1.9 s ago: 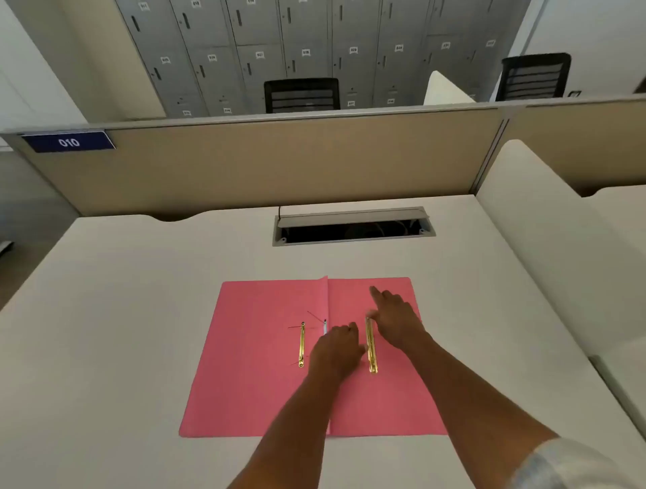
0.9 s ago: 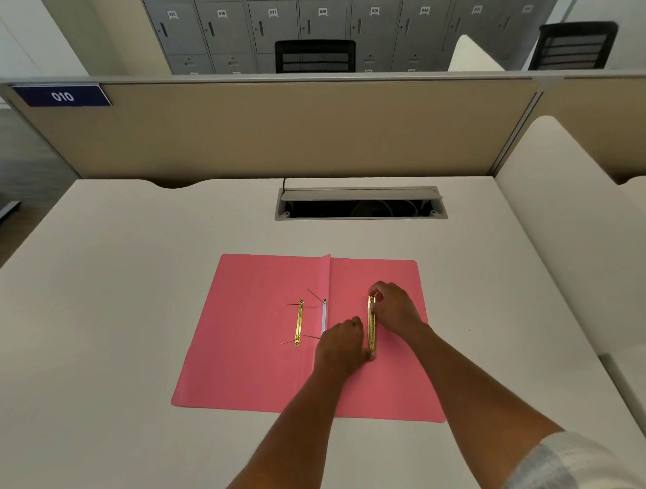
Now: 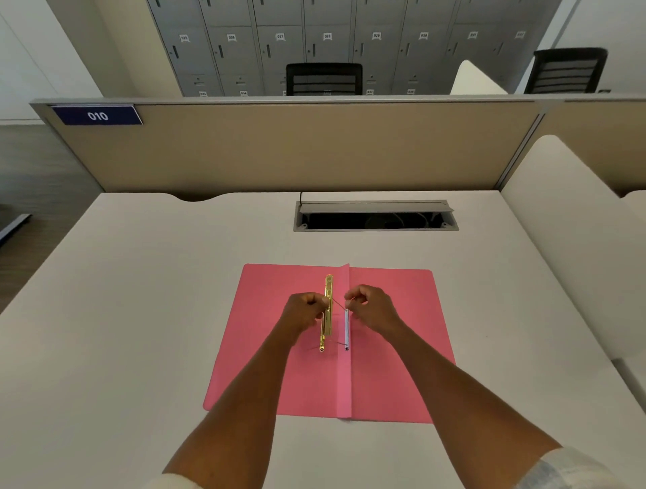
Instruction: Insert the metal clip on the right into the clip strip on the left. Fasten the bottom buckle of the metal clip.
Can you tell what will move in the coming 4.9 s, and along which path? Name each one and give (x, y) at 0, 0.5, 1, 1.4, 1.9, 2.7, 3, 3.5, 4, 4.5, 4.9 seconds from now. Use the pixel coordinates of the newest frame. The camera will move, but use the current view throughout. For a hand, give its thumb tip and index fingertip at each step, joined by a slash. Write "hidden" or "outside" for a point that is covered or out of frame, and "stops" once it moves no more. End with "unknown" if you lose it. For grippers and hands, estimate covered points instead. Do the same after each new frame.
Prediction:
gold metal clip bar: (328, 305) (322, 319) (327, 321) (331, 320) (330, 320) (331, 321) (332, 322) (341, 329) (348, 329) stops
left hand: (325, 304)/(328, 307) (318, 318)/(323, 319) (324, 319)/(326, 319) (326, 320)/(330, 320) (324, 319)/(329, 320) (327, 321)/(331, 321) (328, 323)/(330, 324) (338, 328)/(339, 330) (345, 329)/(343, 331) stops
right hand: (349, 307)/(347, 303) (342, 351)/(338, 346) (341, 345)/(337, 344) (345, 342)/(338, 340) (333, 307)/(332, 298) (335, 308)/(332, 304) (340, 309)/(337, 307) (347, 326)/(350, 336) (354, 328)/(354, 332) (357, 314)/(354, 310) (354, 309)/(353, 304)

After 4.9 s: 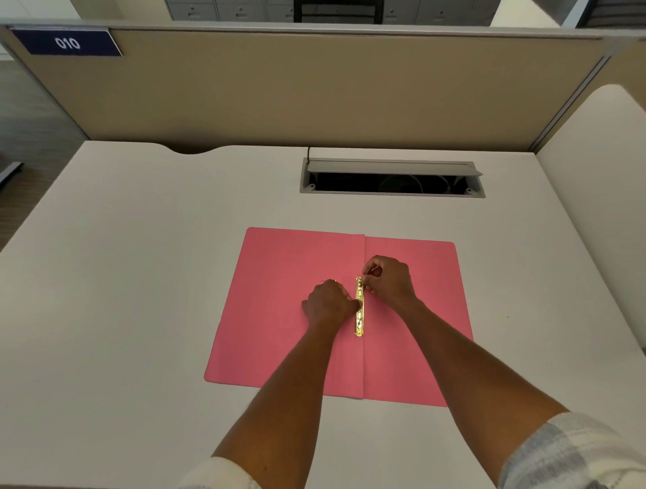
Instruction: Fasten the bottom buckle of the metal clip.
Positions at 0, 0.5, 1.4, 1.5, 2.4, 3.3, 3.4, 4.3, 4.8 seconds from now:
left hand: (361, 305)/(348, 304) (359, 303)/(348, 301) (352, 295)/(354, 290) (356, 297)/(354, 290) (355, 300)/(356, 282) (357, 301)/(356, 282) (357, 302)/(356, 283) (356, 323)/(354, 288) (355, 325)/(353, 289)
right hand: (366, 282)/(364, 277) (358, 281)/(358, 278) (366, 280)/(367, 278) (369, 276)/(368, 275) (362, 275)/(362, 266) (369, 338)/(362, 336) stops

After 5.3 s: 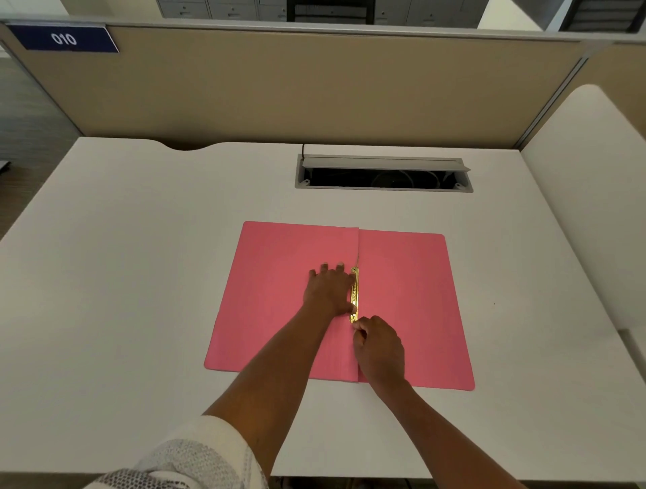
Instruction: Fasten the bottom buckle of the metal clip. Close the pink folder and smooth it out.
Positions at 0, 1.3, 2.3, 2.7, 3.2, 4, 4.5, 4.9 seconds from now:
pink paper folder: (343, 301) (343, 301) (343, 301) (345, 302) (368, 303) (417, 300) (405, 307) (407, 308)
left hand: (352, 312)/(349, 277) (344, 294)/(332, 260) (241, 265)/(227, 268) (242, 255)/(241, 264) (322, 240)/(326, 231) (476, 278)/(444, 241) (467, 308)/(438, 269) (471, 307)/(434, 282)
right hand: (359, 328)/(355, 325) (386, 302)/(406, 276) (386, 301)/(406, 277) (386, 302)/(405, 277) (385, 302)/(405, 276) (449, 308)/(449, 280) (467, 306)/(479, 278) (474, 303)/(486, 278)

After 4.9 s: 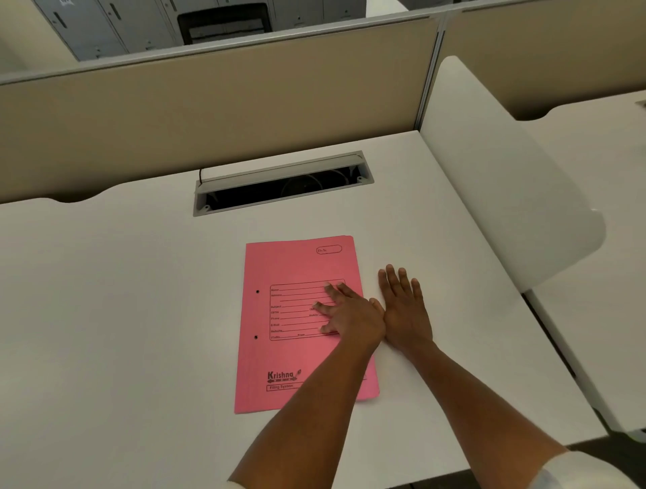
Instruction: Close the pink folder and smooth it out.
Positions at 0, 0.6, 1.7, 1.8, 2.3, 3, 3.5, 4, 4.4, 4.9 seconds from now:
pink paper folder: (305, 321) (305, 321) (311, 323) (312, 321) (265, 309) (134, 258) (122, 244) (139, 240) stops
left hand: (374, 304)/(337, 285) (344, 300)/(339, 296) (265, 310)/(251, 299) (263, 308)/(251, 296) (208, 300)/(199, 293) (74, 255)/(63, 249) (83, 243)/(70, 231) (106, 245)/(81, 222) (113, 246)/(93, 229) (129, 247)/(118, 227)
right hand: (377, 299)/(386, 270) (358, 297)/(382, 272) (346, 302)/(370, 278) (346, 301)/(370, 278) (305, 284)/(317, 267) (180, 240)/(192, 207) (161, 245)/(164, 213) (173, 241)/(181, 212) (176, 242)/(187, 224) (156, 245)/(173, 220)

